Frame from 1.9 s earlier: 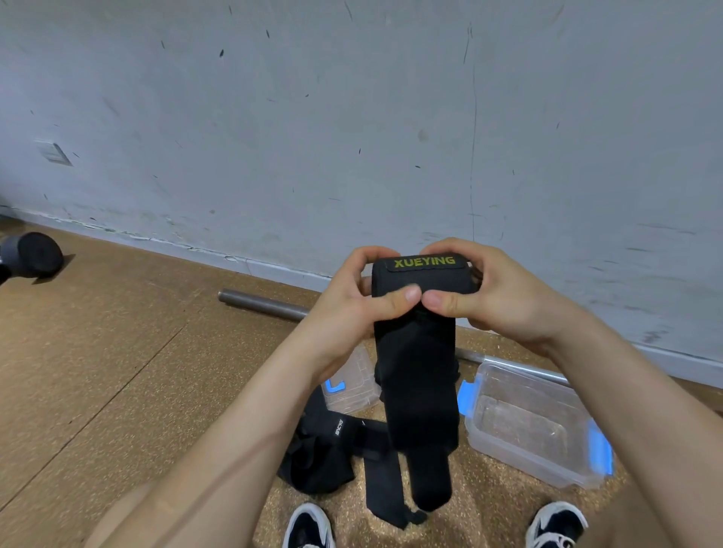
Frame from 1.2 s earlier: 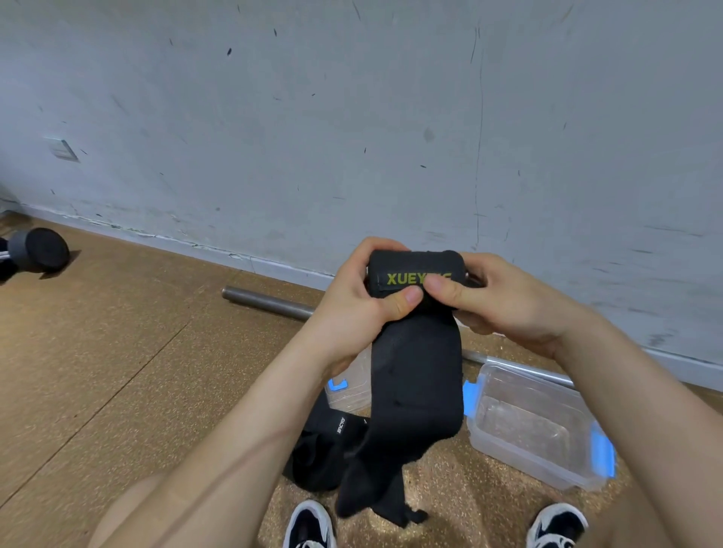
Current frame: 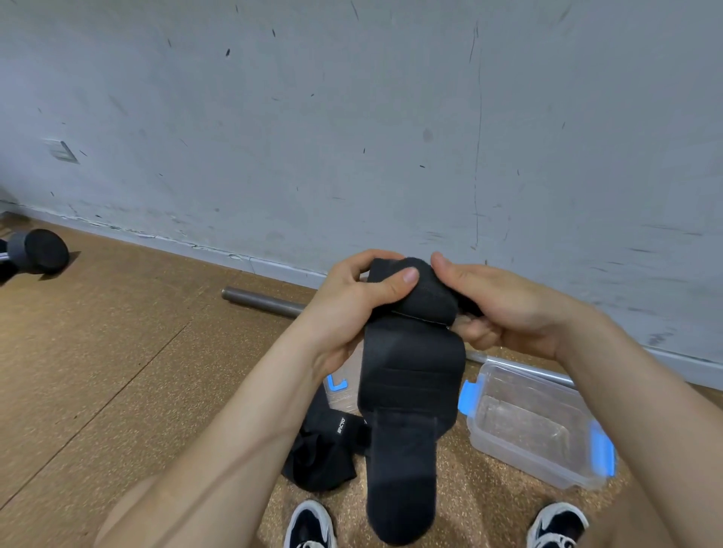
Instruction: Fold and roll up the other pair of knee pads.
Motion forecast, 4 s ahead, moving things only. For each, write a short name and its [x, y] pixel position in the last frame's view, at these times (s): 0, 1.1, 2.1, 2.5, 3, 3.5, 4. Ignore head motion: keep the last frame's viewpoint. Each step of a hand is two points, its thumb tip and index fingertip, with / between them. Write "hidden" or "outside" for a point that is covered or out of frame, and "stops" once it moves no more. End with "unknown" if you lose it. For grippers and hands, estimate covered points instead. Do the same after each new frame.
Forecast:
black wrap with yellow XUEYING label: [412, 328] [418, 311] [411, 302] [425, 275] [442, 270] [424, 266] [405, 272]
left hand: [414, 274]/[414, 264] [427, 260]/[422, 256] [424, 276]/[413, 262] [375, 301]/[404, 220] [432, 319]/[435, 305] [405, 289]/[419, 284] [390, 260]/[397, 248]
right hand: [427, 258]/[419, 301] [433, 257]/[413, 288] [413, 285]/[408, 293] [445, 255]/[451, 267] [442, 259]/[439, 264] [421, 281]/[420, 249] [410, 286]/[401, 253]

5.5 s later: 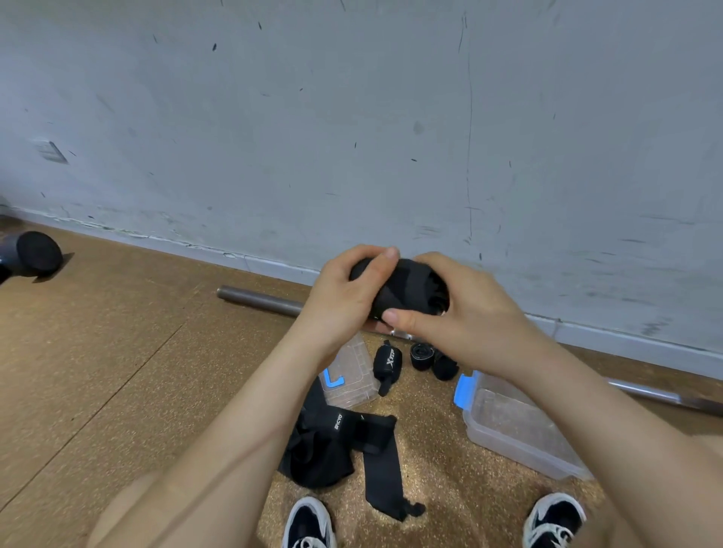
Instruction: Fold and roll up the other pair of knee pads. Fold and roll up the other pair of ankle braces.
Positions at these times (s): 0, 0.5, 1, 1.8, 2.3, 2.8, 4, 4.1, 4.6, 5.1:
black wrap with yellow XUEYING label: [404, 288] [393, 312] [420, 276] [433, 352] [428, 388] [406, 372] [412, 365] stops
black wrap with white JINCYO label: [361, 432] [361, 432] [361, 432] [361, 432] [361, 432] [361, 432] [352, 393] [355, 388] [367, 397] [370, 419]
black wrap with BOKEERSI label: [291, 452] [291, 452] [291, 452] [291, 452] [291, 452] [291, 452] [291, 452] [291, 452] [291, 452] [300, 381]
left hand: [390, 248]/[401, 256] [384, 237]/[393, 272] [426, 226]/[426, 237] [412, 330]/[428, 336] [407, 389]/[409, 395] [412, 385]/[403, 366] [371, 441]/[363, 433] [365, 429]/[359, 426] [376, 432]/[368, 403] [303, 410]/[282, 404]
right hand: [383, 309]/[399, 274] [389, 268]/[365, 302] [389, 312]/[404, 251] [418, 347]/[451, 347] [421, 394]/[428, 365] [413, 385]/[405, 355] [372, 432]/[376, 426] [377, 422]/[380, 425] [382, 403]/[383, 406] [381, 421]/[368, 405]

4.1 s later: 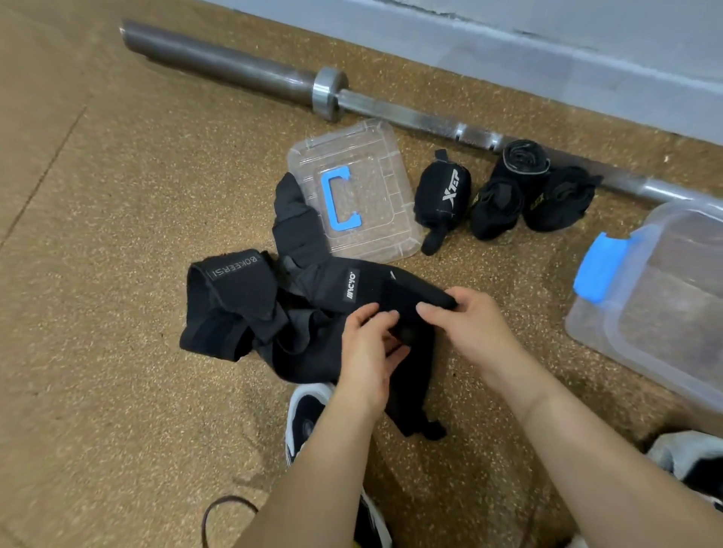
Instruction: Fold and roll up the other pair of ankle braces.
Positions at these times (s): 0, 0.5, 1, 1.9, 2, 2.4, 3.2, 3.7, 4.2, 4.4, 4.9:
black wrap with white JINCYO label: [386, 294] [431, 338] [427, 360] hidden hidden hidden hidden hidden [526, 431] [552, 413] [597, 486]
black wrap with white JINCYO label: [307, 355] [307, 355] [307, 355] [307, 355] [307, 355] [307, 355] [307, 355] [307, 355] [307, 355] [307, 355] [358, 334]
black wrap with BOKEERSI label: [233, 303] [233, 303] [264, 285] [340, 398] [342, 396] [381, 410] [206, 178] [274, 116] [264, 208] [261, 227] [261, 227]
left hand: [395, 317]/[384, 307] [419, 342]/[407, 289] [287, 280]/[250, 266] [312, 398]/[337, 343] [299, 431]/[332, 393] unknown
right hand: [417, 310]/[422, 315] [437, 297]/[435, 292] [430, 323]/[405, 289] [386, 402]/[408, 382] [407, 380]/[365, 438] unknown

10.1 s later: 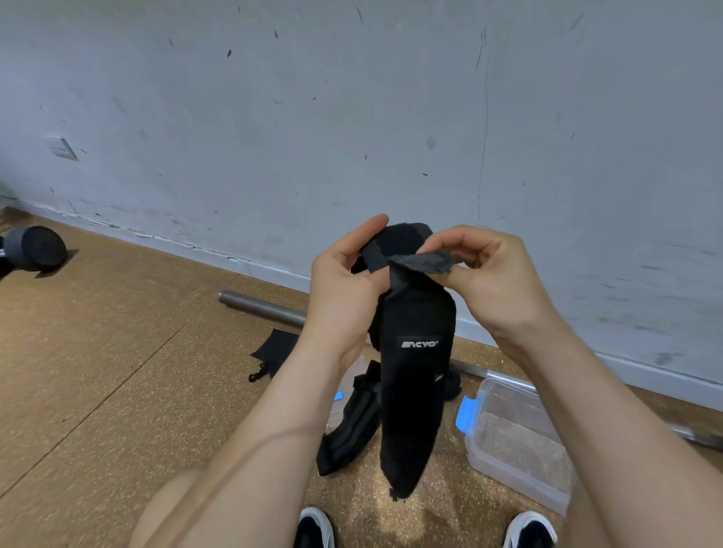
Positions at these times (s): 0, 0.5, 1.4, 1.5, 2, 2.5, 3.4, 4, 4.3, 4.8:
black wrap with white JINCYO label: [416, 356] [412, 354] [400, 364] [397, 370] [389, 370] [388, 364] [446, 359] [428, 332] [400, 341] [383, 343]
black wrap with white JINCYO label: [378, 294] [373, 284] [355, 449] [351, 453] [342, 455] [345, 445] [307, 471] [291, 483] [302, 512] [302, 512]
left hand: [403, 274]/[388, 219] [391, 279]/[389, 213] [389, 253]/[376, 206] [378, 234]/[369, 215] [375, 214]/[374, 249] [342, 218]/[360, 249] [399, 445]/[426, 433] [288, 356]/[291, 324] [393, 285]/[409, 297] [368, 285]/[374, 284]
right hand: [416, 265]/[418, 255] [408, 262]/[411, 253] [403, 249]/[405, 247] [391, 253]/[397, 257] [422, 231]/[431, 252] [373, 281]/[365, 261] [461, 226]/[448, 223] [458, 231]/[446, 229] [402, 248]/[395, 245] [403, 251]/[388, 268]

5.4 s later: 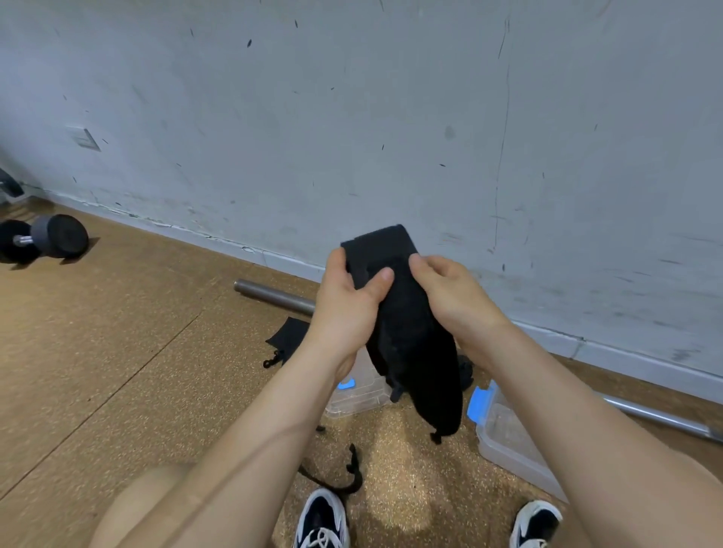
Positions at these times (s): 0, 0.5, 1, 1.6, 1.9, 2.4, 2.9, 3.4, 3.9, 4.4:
black wrap with white JINCYO label: [404, 322] [390, 307] [397, 316] [404, 320] [408, 301] [394, 309] [383, 302] [404, 315] [414, 278] [400, 279]
left hand: [389, 272]/[378, 250] [341, 239]/[338, 234] [390, 243]/[371, 216] [371, 243]/[384, 290] [394, 266]/[394, 268] [380, 252]/[383, 248] [365, 244]/[366, 238] [410, 279]/[408, 268] [363, 293]/[355, 265] [378, 286]/[395, 263]
right hand: [409, 256]/[396, 270] [397, 268]/[406, 263] [401, 313]/[396, 321] [408, 290]/[392, 281] [408, 282]/[386, 271] [423, 268]/[444, 243] [405, 270]/[401, 235] [420, 279]/[404, 249] [483, 270]/[462, 230] [387, 298]/[420, 237]

